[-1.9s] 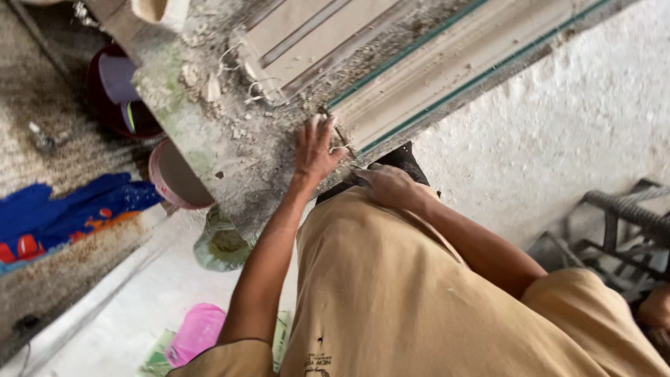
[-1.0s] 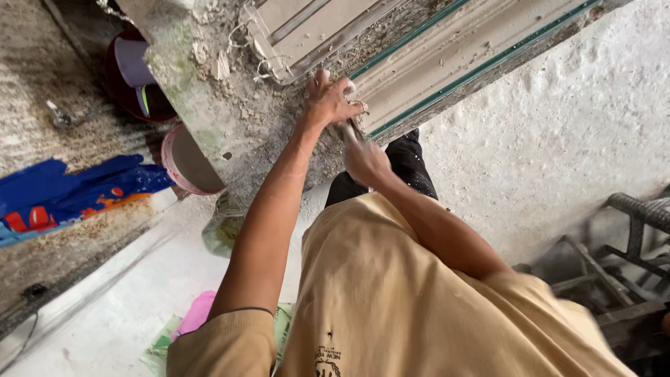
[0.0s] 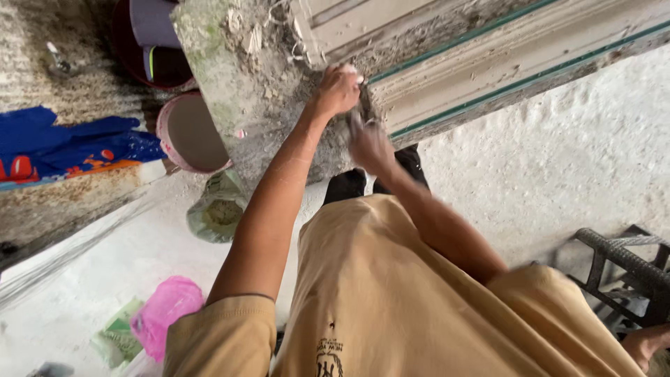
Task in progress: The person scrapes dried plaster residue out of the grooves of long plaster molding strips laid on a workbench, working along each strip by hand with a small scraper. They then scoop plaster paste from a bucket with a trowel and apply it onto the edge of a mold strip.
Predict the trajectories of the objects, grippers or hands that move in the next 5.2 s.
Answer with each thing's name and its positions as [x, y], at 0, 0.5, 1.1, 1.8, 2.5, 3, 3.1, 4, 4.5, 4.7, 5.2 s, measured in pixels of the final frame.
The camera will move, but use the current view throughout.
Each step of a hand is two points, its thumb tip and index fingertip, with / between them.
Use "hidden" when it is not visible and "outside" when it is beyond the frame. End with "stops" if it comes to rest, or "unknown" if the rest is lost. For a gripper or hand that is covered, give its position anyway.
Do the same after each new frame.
small white-handled scraper: [355, 121] [363, 155] [485, 8] [386, 30] [371, 115] [325, 157] [284, 162] [232, 125] [238, 157] [259, 190] [368, 117]
left hand: [362, 84]/[366, 74] [340, 97]/[341, 85] [339, 91]/[332, 83] [366, 100]/[360, 97] [384, 159]/[379, 146] [279, 164]/[278, 164] [260, 174]/[259, 174] [233, 150]/[248, 150] [226, 148]/[247, 140] [222, 165]/[238, 153] [226, 161]/[234, 165]
right hand: [350, 137]/[353, 114] [355, 146]/[357, 116] [503, 21]/[485, 15] [399, 36]/[389, 38] [362, 121]/[361, 95] [349, 159]/[325, 146] [311, 165]/[286, 153] [257, 122]/[250, 118] [264, 144]/[267, 135] [285, 187]/[285, 182] [394, 136]/[390, 118]

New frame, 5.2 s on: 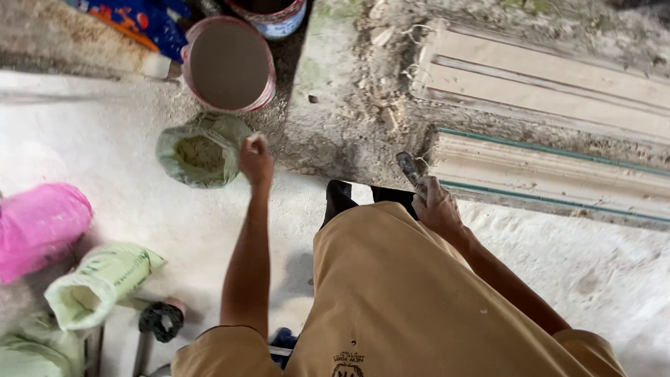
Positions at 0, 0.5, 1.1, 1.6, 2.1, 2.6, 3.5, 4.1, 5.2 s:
small white-handled scraper: [410, 171] [450, 163] [588, 48] [603, 5] [594, 13] stops
putty knife with red-tipped wooden handle: hidden hidden hidden hidden hidden outside [404, 128] [404, 107] [389, 117]
left hand: [261, 128]/[262, 134] [372, 104]/[364, 105] [463, 115]/[463, 73] [462, 126]/[445, 78] [453, 127]/[437, 80] [437, 113]/[439, 75] [412, 97]/[401, 102] [435, 94]/[428, 96] [418, 52]/[419, 30]
right hand: [416, 196]/[421, 180] [445, 179]/[455, 164] [551, 86]/[579, 63] [602, 18]/[609, 9] unknown

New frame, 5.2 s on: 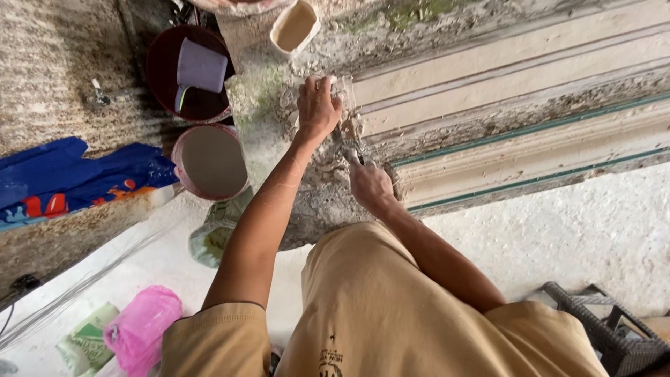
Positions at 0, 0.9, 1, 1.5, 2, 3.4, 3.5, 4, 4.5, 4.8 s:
putty knife with red-tipped wooden handle: [351, 153] [355, 122] [355, 130] [344, 119] [349, 129] [351, 100] [350, 100] [351, 89] [345, 90] [345, 90]
left hand: [344, 91]/[335, 72] [358, 80]/[343, 94] [360, 81]/[344, 90] [373, 78]/[365, 87] [354, 72]/[346, 86] [355, 113]/[359, 120] [354, 113]/[358, 121] [355, 112]/[355, 105] [354, 112]/[356, 116] [351, 113]/[351, 123]
right hand: [353, 158]/[352, 144] [354, 137]/[351, 121] [353, 139]/[349, 119] [340, 135]/[338, 111] [346, 132]/[341, 117] [353, 102]/[347, 95] [350, 103]/[346, 98] [348, 94]/[344, 79] [345, 96]/[342, 86] [344, 91]/[338, 84]

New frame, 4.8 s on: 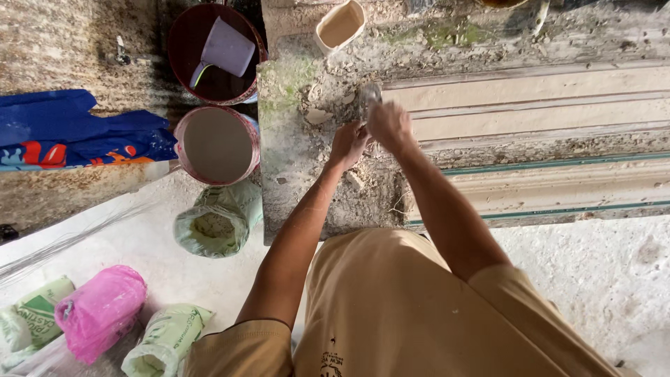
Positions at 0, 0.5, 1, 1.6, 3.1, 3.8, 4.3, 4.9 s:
putty knife with red-tipped wooden handle: [373, 99] [404, 171] [375, 175] [392, 168] [385, 154] [369, 158] [367, 149] [364, 128]
left hand: [374, 123]/[371, 133] [357, 132]/[352, 150] [376, 135]/[371, 124] [366, 145]/[368, 144] [383, 137]/[390, 128] [385, 139]/[391, 125] [372, 103]/[362, 79] [369, 94]/[370, 86]
right hand: [373, 101]/[366, 93] [404, 175]/[397, 158] [375, 181]/[371, 167] [392, 174]/[378, 161] [389, 164]/[375, 151] [369, 166]/[359, 140] [364, 149]/[360, 126] [356, 141]/[353, 110]

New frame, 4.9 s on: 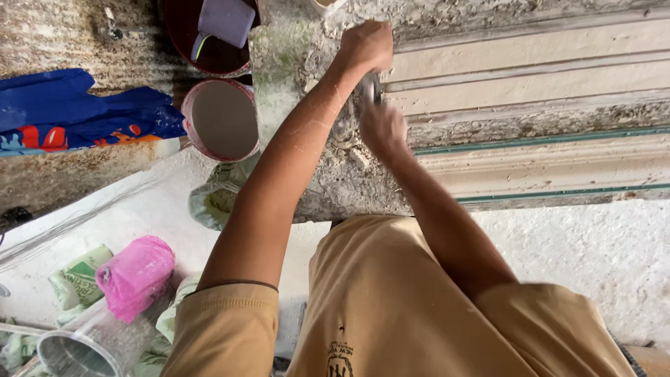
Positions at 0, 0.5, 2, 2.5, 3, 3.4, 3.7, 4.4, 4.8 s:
putty knife with red-tipped wooden handle: [374, 94] [360, 109] [371, 161] [356, 174] [399, 84] [415, 16] outside [454, 5] [405, 23]
left hand: [380, 53]/[381, 43] [380, 49]/[378, 43] [346, 120]/[336, 85] [323, 112]/[309, 81] [321, 97]/[296, 64] [327, 96]/[299, 62] [346, 30]/outside [323, 26]/[298, 10] [349, 60]/[349, 32]
right hand: [365, 109]/[361, 73] [357, 84]/[361, 81] [384, 176]/[370, 157] [363, 172]/[351, 146] [419, 83]/[431, 82] [424, 10]/[404, 17] outside [465, 5]/[442, 16] [424, 25]/[412, 34]

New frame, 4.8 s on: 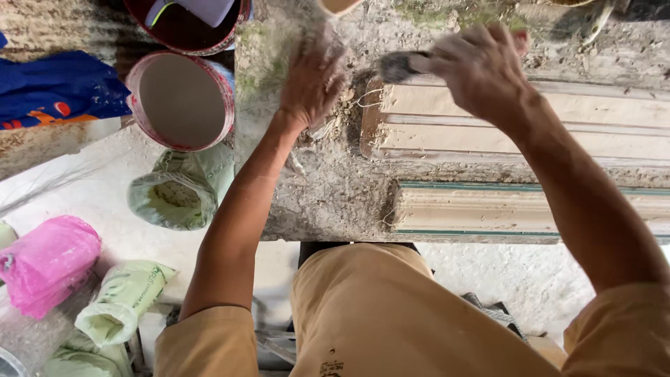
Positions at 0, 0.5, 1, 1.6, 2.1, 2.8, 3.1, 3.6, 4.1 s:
putty knife with red-tipped wooden handle: [417, 65] [385, 197] [356, 185] [399, 183] [401, 206] stops
wide black rectangular scraper: hidden hidden hidden hidden hidden outside [597, 137] [372, 203] [339, 147]
pile of dried plaster scraps: [325, 128] [316, 155] [318, 159] [323, 162] [317, 160] [317, 160] [317, 160] [317, 160] [312, 138]
left hand: [345, 80]/[346, 46] [345, 120]/[354, 90] [327, 168]/[337, 121] [318, 152]/[311, 112] [296, 145]/[289, 156] [320, 186]/[309, 176] [282, 198]/[272, 188] [294, 156]/[278, 129] [327, 143]/[330, 107]
right hand: [430, 64]/[415, 69] [394, 217]/[390, 199] [371, 199]/[359, 184] [382, 198]/[391, 182] [463, 155]/[477, 153] outside [584, 171]/[568, 154] [370, 218]/[376, 203] [331, 161]/[338, 144]

